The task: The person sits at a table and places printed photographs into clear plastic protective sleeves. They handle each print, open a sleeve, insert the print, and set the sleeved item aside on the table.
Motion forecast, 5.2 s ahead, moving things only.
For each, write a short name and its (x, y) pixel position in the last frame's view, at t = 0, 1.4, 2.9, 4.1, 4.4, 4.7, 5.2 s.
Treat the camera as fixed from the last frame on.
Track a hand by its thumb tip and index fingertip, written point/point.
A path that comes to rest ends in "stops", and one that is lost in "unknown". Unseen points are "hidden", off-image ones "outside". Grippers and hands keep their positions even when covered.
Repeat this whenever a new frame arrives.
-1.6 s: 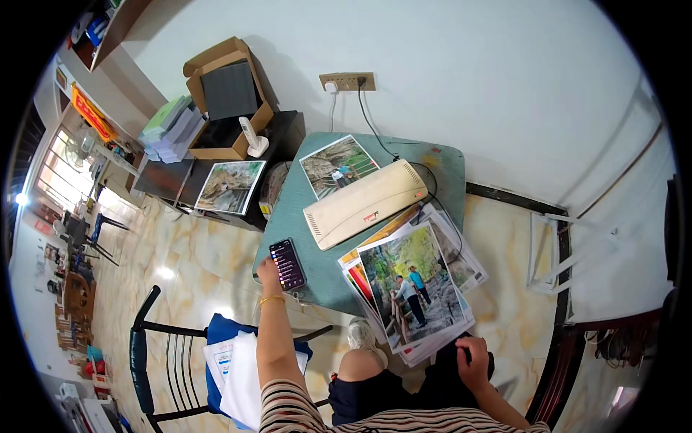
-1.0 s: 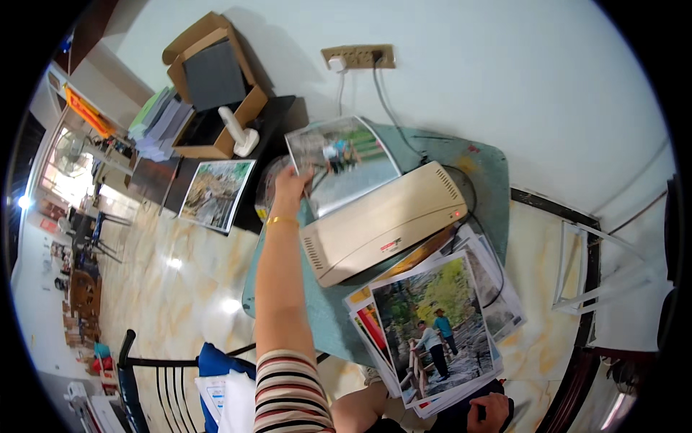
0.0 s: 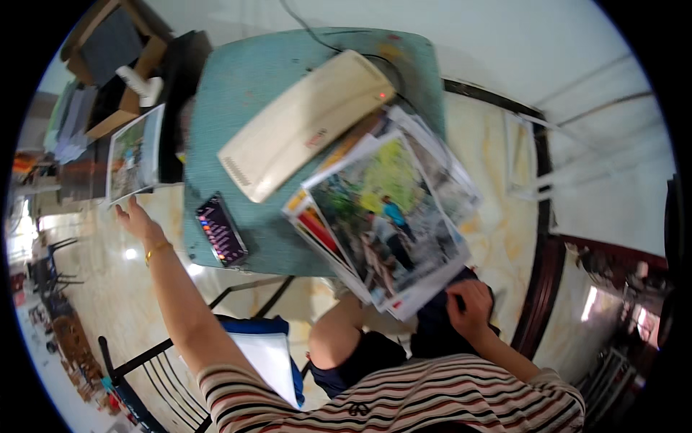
photo print of two people by a rocky railing: (384, 220) (374, 263) (386, 237) (429, 279) stops
clear plastic sleeve: hidden (257, 398) (255, 393) (492, 343) (497, 359) (499, 360) (504, 361)
left hand: (132, 196)/(121, 202) (391, 321)/(375, 301) (261, 375)/(272, 379) (473, 342)/(473, 328) (481, 336)/(480, 328) (483, 336)/(482, 330) (487, 337)/(483, 332)
right hand: (455, 295)/(456, 292) (423, 331)/(431, 318) (432, 266)/(428, 269) (478, 325)/(481, 308) (476, 337)/(489, 316) (477, 340)/(492, 319) (475, 347)/(497, 323)

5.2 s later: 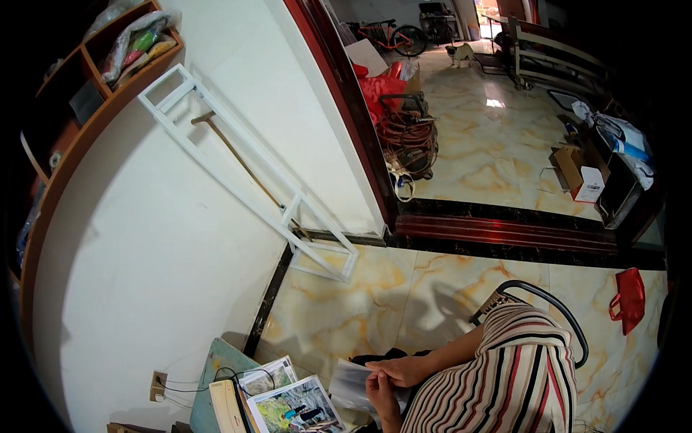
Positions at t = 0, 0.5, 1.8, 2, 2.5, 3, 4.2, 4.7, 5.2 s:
clear plastic sleeve: (359, 386) (358, 389) (358, 388) (358, 388) (356, 389) (354, 394) (367, 432) outside outside
left hand: (380, 373)/(382, 371) (380, 373)/(382, 371) (378, 374)/(382, 372) (378, 375)/(384, 373) (378, 374)/(386, 374) (386, 367)/(383, 367) outside outside outside
right hand: (387, 382)/(366, 365) (391, 384)/(369, 365) (394, 386)/(369, 367) (394, 388)/(369, 367) (393, 387)/(369, 367) (389, 373)/(381, 364) (384, 329)/(384, 330) (325, 399)/(312, 406) (327, 396)/(323, 397)

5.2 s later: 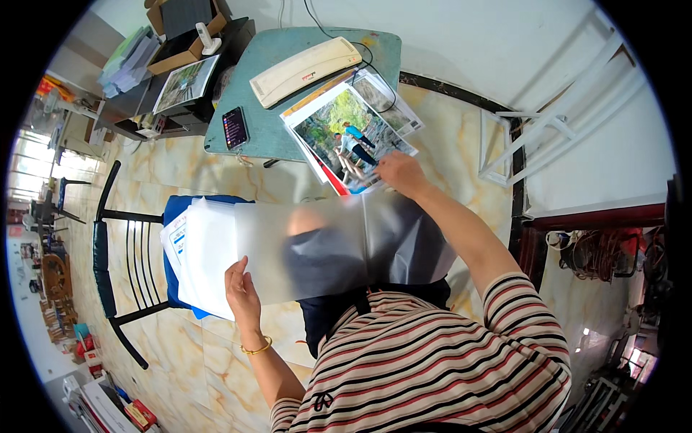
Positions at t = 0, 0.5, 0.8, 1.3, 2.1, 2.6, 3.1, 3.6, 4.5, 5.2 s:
photo print of two people by a rocky railing: (349, 139) (424, 152) (434, 227) (426, 237) (409, 241) (384, 246) (364, 257) stops
clear plastic sleeve: (355, 245) (355, 241) (365, 238) (384, 243) (409, 244) (383, 250) (365, 259) stops
left hand: (246, 275)/(245, 258) (239, 262)/(232, 243) (238, 256)/(234, 231) (330, 284)/(334, 226) (343, 240)/(336, 228) (316, 257)/(315, 264) (299, 272)/(302, 276) (302, 272)/(304, 277) (302, 272)/(305, 277) (312, 273)/(300, 270)
right hand: (383, 178)/(382, 173) (482, 182)/(475, 172) (486, 247)/(489, 223) (480, 247)/(476, 230) (450, 249)/(448, 237) (436, 244)/(432, 235) (415, 252)/(411, 243) stops

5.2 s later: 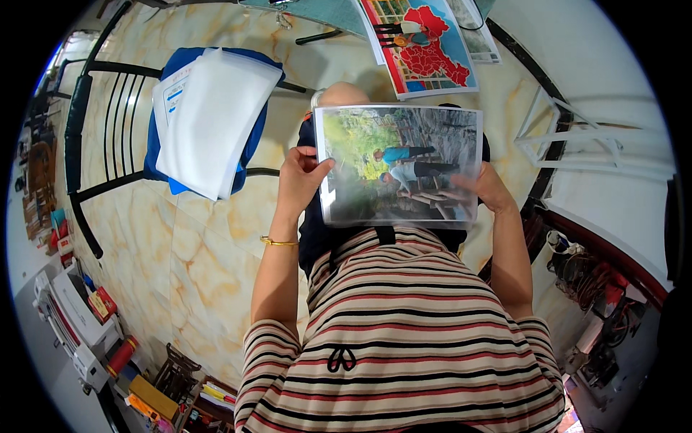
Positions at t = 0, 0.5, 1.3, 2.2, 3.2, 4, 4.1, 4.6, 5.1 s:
photo print of two people by a rocky railing: (400, 165) (392, 161) (390, 160) (389, 160) (374, 104) (414, 53) (410, 54) (412, 56) (416, 57)
clear plastic sleeve: (398, 167) (390, 163) (388, 162) (387, 162) (372, 107) (414, 54) stops
left hand: (331, 163)/(316, 156) (324, 159)/(312, 154) (304, 157)/(307, 163) (337, 171)/(302, 138) (339, 154)/(342, 148) (383, 108)/(381, 105) (378, 110)/(375, 106) (397, 110)/(396, 111) (398, 120)/(398, 120)
right hand: (454, 181)/(451, 171) (457, 164)/(451, 160) (446, 165)/(446, 157) (451, 160)/(446, 154) (440, 156)/(437, 145) (429, 101)/(427, 101) (434, 103)/(432, 103) (455, 111)/(453, 112) (428, 102)/(426, 101)

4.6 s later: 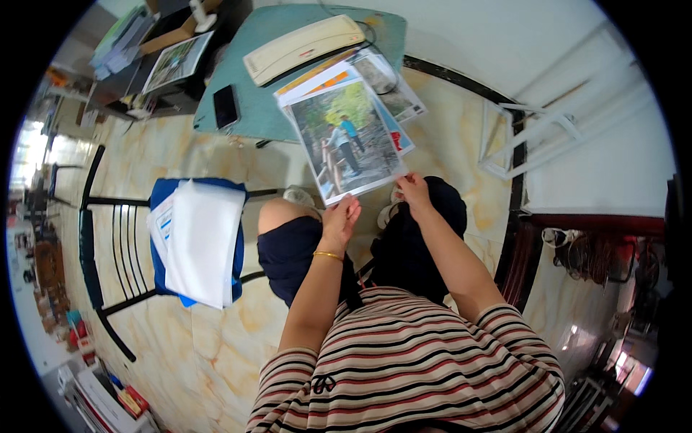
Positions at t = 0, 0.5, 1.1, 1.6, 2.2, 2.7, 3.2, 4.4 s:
photo print of two people by a rocky railing: (345, 141) (347, 143) (344, 111) (338, 105) (338, 102) (334, 95) (332, 95) (329, 86)
clear plastic sleeve: (344, 142) (345, 142) (344, 111) (338, 105) (338, 102) (334, 95) (332, 95) (329, 86)
left hand: (348, 196)/(348, 196) (348, 207)/(349, 205) (291, 207)/(286, 202) (289, 202)/(283, 201) (288, 202)/(284, 202) (289, 202)/(284, 201) (289, 202)/(284, 201) (282, 202)/(278, 203)
right hand: (398, 175)/(399, 175) (371, 179)/(371, 177) (374, 147)/(375, 145) (367, 139)/(368, 135) (367, 134)/(367, 134) (364, 124)/(366, 124) (360, 119)/(361, 119) (361, 116)/(359, 114)

